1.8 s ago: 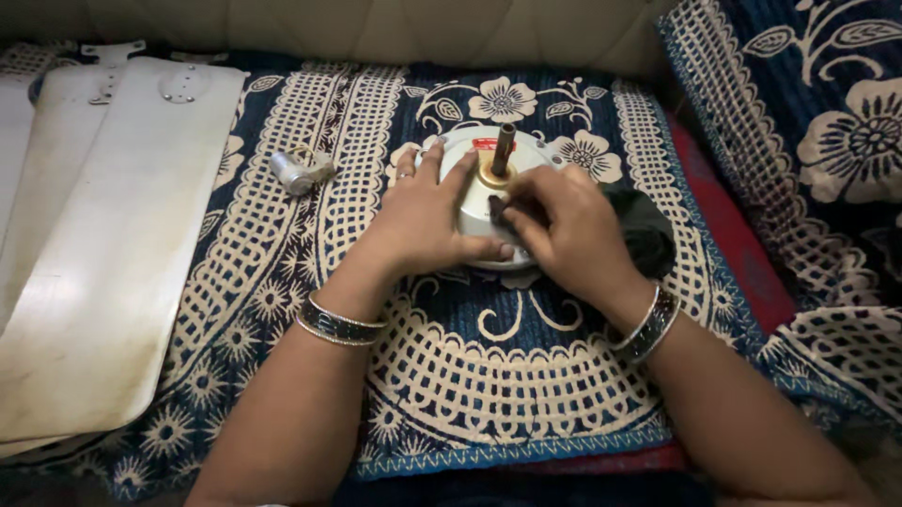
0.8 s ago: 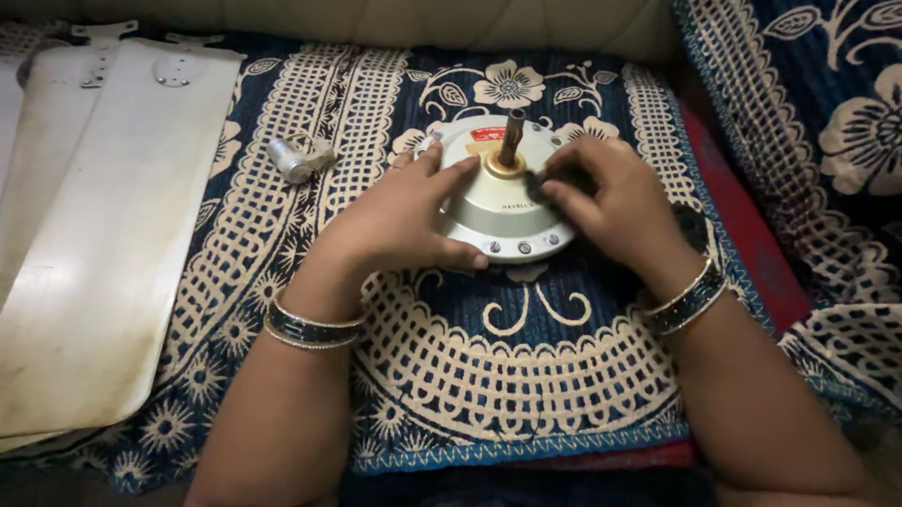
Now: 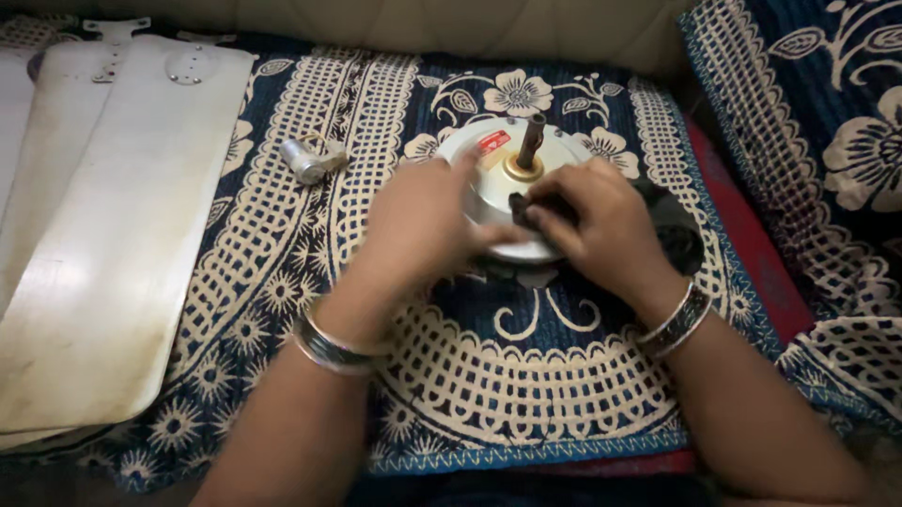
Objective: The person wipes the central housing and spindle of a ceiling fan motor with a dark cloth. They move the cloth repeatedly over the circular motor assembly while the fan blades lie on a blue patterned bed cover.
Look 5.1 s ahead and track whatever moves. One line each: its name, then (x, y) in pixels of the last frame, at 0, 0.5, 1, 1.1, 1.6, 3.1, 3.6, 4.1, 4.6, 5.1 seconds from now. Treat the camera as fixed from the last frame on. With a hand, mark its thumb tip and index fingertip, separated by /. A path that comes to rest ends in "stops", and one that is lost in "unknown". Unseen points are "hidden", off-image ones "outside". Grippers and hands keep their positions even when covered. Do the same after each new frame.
white round ceiling fan motor: (510, 186) (504, 187) (504, 193) (507, 190) (503, 191) (497, 193) (500, 180) (486, 176) (474, 185) (491, 177)
dark cloth: (665, 225) (664, 230) (673, 229) (663, 205) (667, 210) (641, 233) (603, 238) (642, 202) (620, 195) (577, 237)
left hand: (516, 244)/(470, 151) (494, 241)/(445, 138) (517, 243)/(441, 146) (518, 244)/(442, 147) (519, 244)/(442, 147) (465, 156)/(435, 125) (481, 178)/(432, 142) (496, 228)/(453, 130) (497, 226)/(454, 130) (503, 222)/(454, 128)
right hand: (539, 219)/(543, 198) (534, 182)/(546, 169) (548, 168)/(561, 144) (539, 146)/(554, 114) (541, 172)/(550, 144) (513, 253)/(514, 215) (554, 204)/(553, 179) (515, 183)/(513, 169) (481, 174)/(481, 165) (527, 159)/(525, 142)

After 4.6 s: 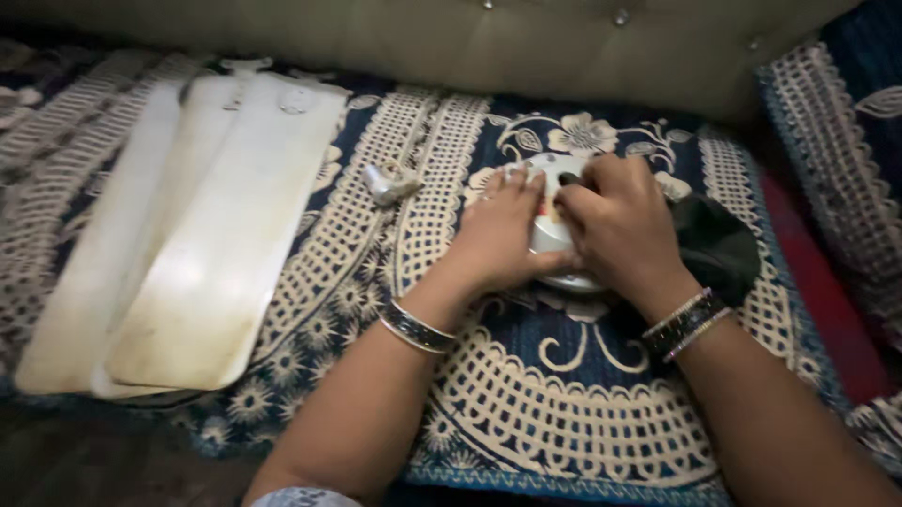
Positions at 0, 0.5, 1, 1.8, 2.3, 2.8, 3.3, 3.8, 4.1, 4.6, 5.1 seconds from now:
white round ceiling fan motor: (554, 221) (571, 215) (575, 217) (576, 210) (567, 186) (582, 214) (579, 217) (584, 218) (580, 218) (574, 217) (582, 208)
dark cloth: (709, 242) (657, 280) (735, 253) (657, 267) (699, 252) (673, 289) (687, 305) (694, 306) (748, 266) (746, 265) (686, 281)
left hand: (574, 263)/(538, 169) (581, 259)/(539, 167) (586, 262)/(543, 170) (583, 256)/(538, 164) (566, 251)/(537, 162) (585, 260)/(541, 167) (584, 278)/(540, 172) (585, 282)/(550, 171) (582, 282)/(556, 172) (581, 282)/(542, 174) (594, 290)/(552, 172)
right hand: (564, 211)/(565, 203) (609, 200)/(608, 184) (613, 213)/(621, 188) (632, 184)/(632, 170) (564, 235)/(559, 215) (631, 201)/(632, 190) (624, 206)/(628, 198) (630, 212)/(635, 202) (615, 221)/(615, 208) (598, 264)/(601, 242) (638, 197)/(642, 187)

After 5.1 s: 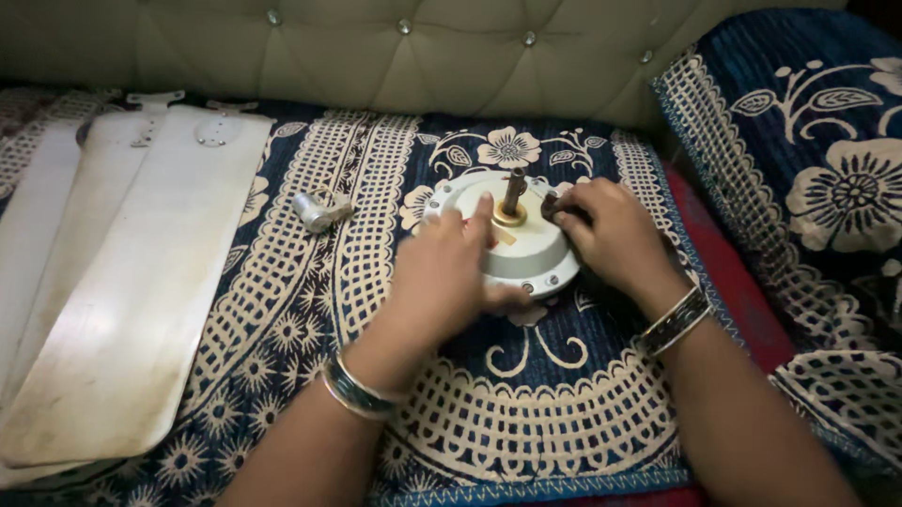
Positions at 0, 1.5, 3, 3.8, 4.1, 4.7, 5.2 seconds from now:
dark cloth: (606, 293) (612, 326) (642, 268) (661, 266) (653, 270) (602, 301) (601, 302)
left hand: (524, 309)/(478, 200) (504, 309)/(463, 193) (506, 295)/(456, 184) (520, 291)/(459, 189) (520, 293)/(461, 190) stops
right hand: (558, 218)/(560, 209) (556, 232)/(549, 222) (514, 255)/(512, 231) (549, 218)/(551, 199) (535, 237)/(537, 220) (554, 235)/(554, 216) (553, 232)/(555, 215)

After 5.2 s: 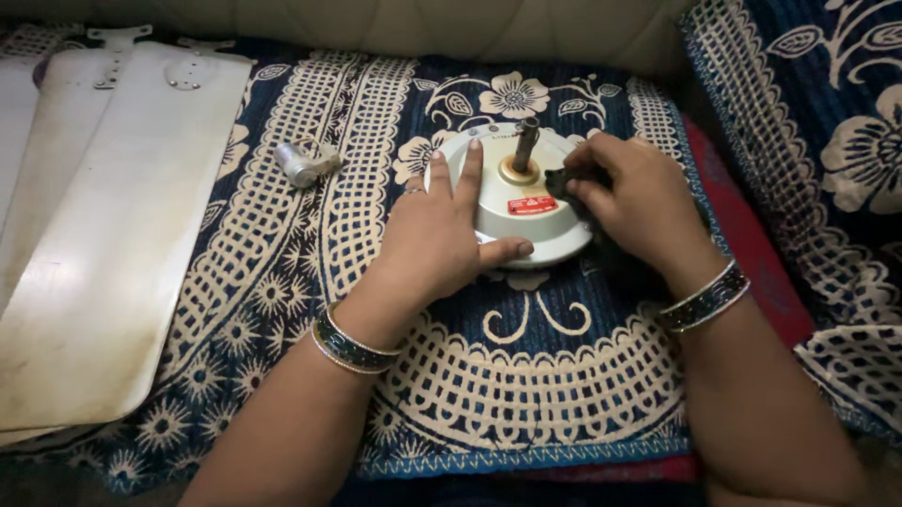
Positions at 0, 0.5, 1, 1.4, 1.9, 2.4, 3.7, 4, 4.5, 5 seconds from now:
dark cloth: (617, 262) (619, 253) (624, 257) (630, 259) (618, 280) (632, 257) (676, 221) stops
left hand: (531, 252)/(468, 139) (530, 252)/(467, 141) (508, 193)/(458, 124) (508, 204)/(466, 133) (470, 165)/(434, 136) (475, 179)/(429, 162) (522, 264)/(494, 149) stops
right hand: (566, 184)/(569, 164) (576, 181)/(580, 159) (590, 169)/(598, 160) (585, 173)/(597, 162) (583, 209)/(589, 192) (605, 156)/(607, 145) (535, 199)/(535, 191) (520, 219)/(523, 206) (528, 229)/(517, 213) (531, 220)/(530, 209)

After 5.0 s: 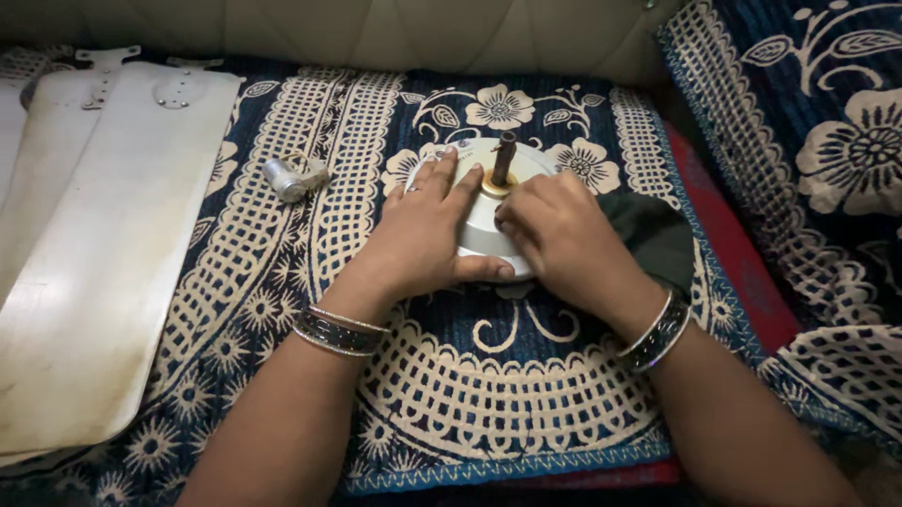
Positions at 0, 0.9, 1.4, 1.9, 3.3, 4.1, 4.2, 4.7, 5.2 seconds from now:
right hand: (510, 234)/(510, 223) (512, 221)/(519, 214) (520, 217)/(521, 212) (537, 193)/(539, 187) (533, 209)/(516, 198) (502, 243)/(498, 228) (532, 210)/(519, 206) stops

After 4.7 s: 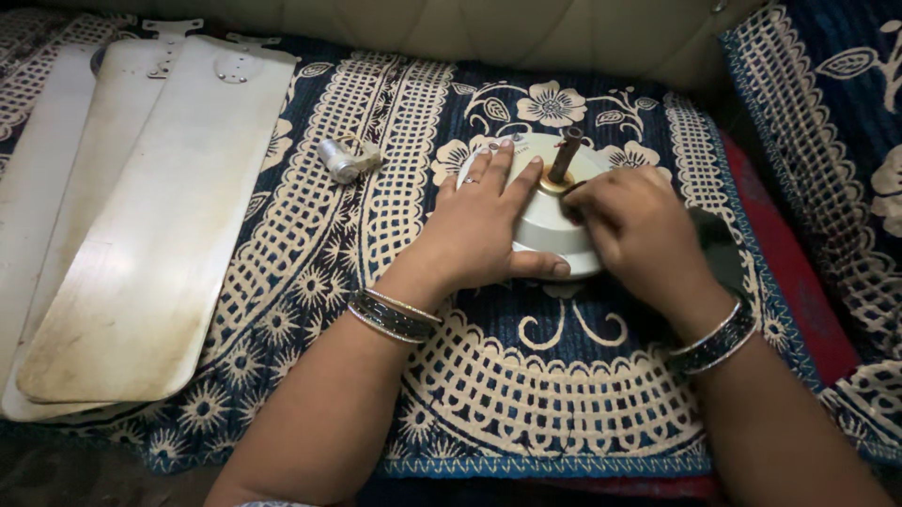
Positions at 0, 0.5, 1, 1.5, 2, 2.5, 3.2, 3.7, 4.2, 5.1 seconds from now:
dark cloth: (709, 244) (712, 242) (712, 245) (718, 247) (720, 244) (720, 246) (701, 242) (686, 245) (703, 241) (716, 243)
right hand: (586, 210)/(572, 204) (588, 210)/(574, 205) (585, 210)/(572, 201) (596, 201)/(584, 192) (594, 195)/(586, 189) (598, 193)/(587, 187) (555, 241)/(555, 228) (543, 260)/(541, 241) (567, 230)/(563, 218) (593, 198)/(589, 190)

